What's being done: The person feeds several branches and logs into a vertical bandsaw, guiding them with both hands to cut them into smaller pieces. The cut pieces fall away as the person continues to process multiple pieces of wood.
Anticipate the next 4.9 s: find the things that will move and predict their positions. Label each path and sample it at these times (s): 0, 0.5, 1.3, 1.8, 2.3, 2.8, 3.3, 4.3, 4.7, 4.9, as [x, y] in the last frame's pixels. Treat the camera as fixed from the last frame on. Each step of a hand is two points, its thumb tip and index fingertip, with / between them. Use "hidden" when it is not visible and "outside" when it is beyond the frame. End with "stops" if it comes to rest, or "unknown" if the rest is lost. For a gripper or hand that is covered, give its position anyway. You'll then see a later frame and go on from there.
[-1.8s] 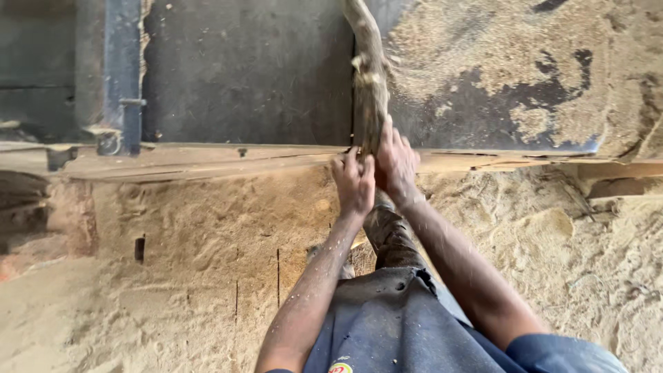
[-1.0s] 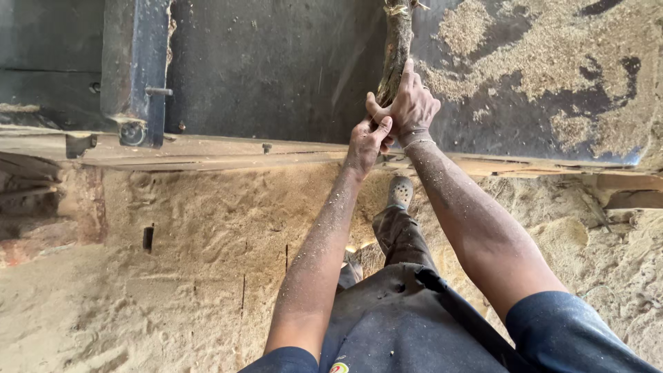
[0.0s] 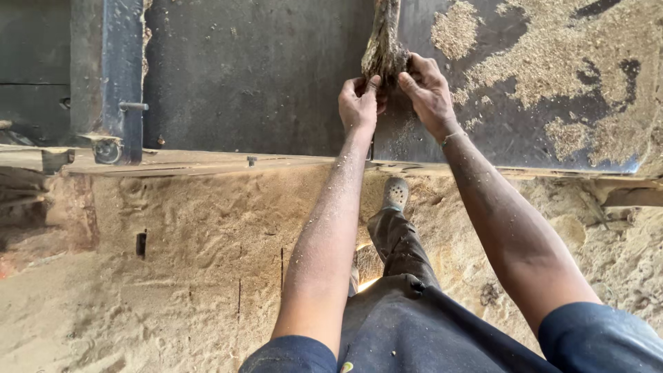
knobby rough-barked branch: [385, 36] [375, 32] outside hidden hidden hidden hidden hidden hidden hidden
straight log with a dark bent end: hidden hidden hidden hidden outside outside [634, 197] outside [311, 280] [308, 249]
curved forked branch with an orange cut end: hidden hidden hidden hidden [610, 62] [531, 154] [507, 140] [557, 109] stops
left hand: [377, 75]/[370, 80] [367, 55]/[363, 75] [382, 110]/[377, 114] [381, 122]/[372, 117] [388, 110]/[381, 105] [467, 195]/[449, 192] [501, 217]/[496, 189] [299, 318]/[299, 298] [293, 267]/[267, 221] [291, 256]/[272, 211]
right hand: [401, 73]/[408, 55] [390, 57]/[401, 82] outside outside [628, 115]/[629, 121] [534, 205]/[595, 180] [542, 243]/[564, 209] [294, 252]/[352, 215] [289, 180]/[341, 153] [290, 170]/[343, 143]

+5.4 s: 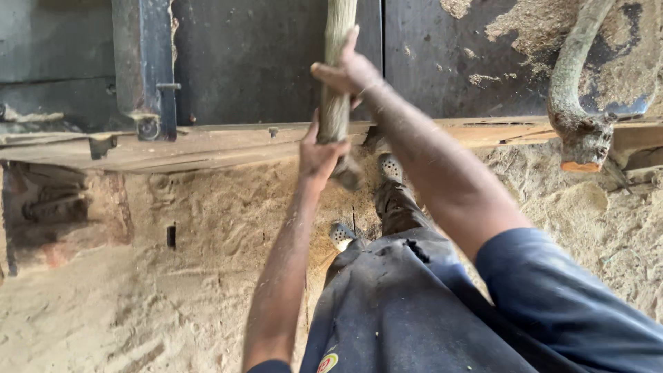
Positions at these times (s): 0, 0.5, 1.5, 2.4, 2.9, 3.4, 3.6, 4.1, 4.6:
straight log with a dark bent end: [338, 57] [370, 150] [393, 22] outside outside hidden hidden hidden hidden
thick pale log: hidden hidden outside outside outside [423, 72] [399, 80] [391, 54] [394, 25]
left hand: [347, 146]/[320, 111] [395, 225]/[395, 199] [379, 106]/[382, 102] [358, 34]/[364, 41] [378, 52]/[374, 49] [408, 160]/[401, 149] [391, 182]/[391, 172] [375, 146]/[394, 146] [377, 108]/[384, 113]
right hand: [317, 74]/[355, 44] [393, 243]/[414, 197] [411, 117]/[412, 116] outside outside [416, 167]/[441, 146] [394, 174]/[419, 146] [375, 131]/[412, 115] [384, 90]/[408, 78]

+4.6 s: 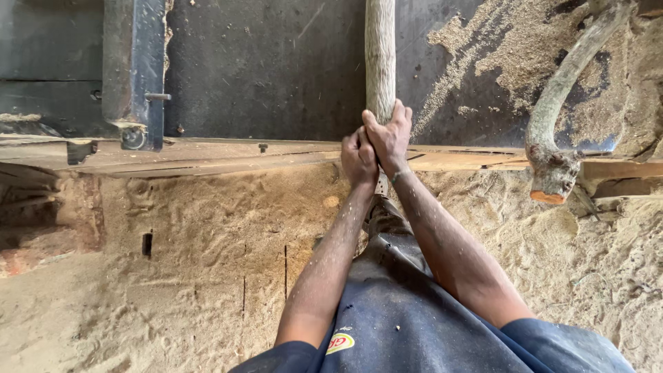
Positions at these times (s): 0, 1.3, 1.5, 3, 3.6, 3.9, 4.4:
curved forked branch with an orange cut end: [555, 91] [555, 91] [552, 102] [280, 265] [392, 112] [398, 89] [395, 100]
thick pale log: [380, 57] outside hidden hidden hidden hidden hidden
left hand: [361, 132]/[368, 136] [408, 142]/[402, 149] [459, 175]/[438, 163] outside [404, 201]/[374, 175] [414, 174]/[381, 152] [411, 196]/[399, 181]
right hand: [369, 115]/[392, 106] [548, 132]/[587, 116] [525, 131]/[516, 127] outside [418, 206]/[415, 184] [420, 166]/[410, 155] [415, 192]/[406, 196]

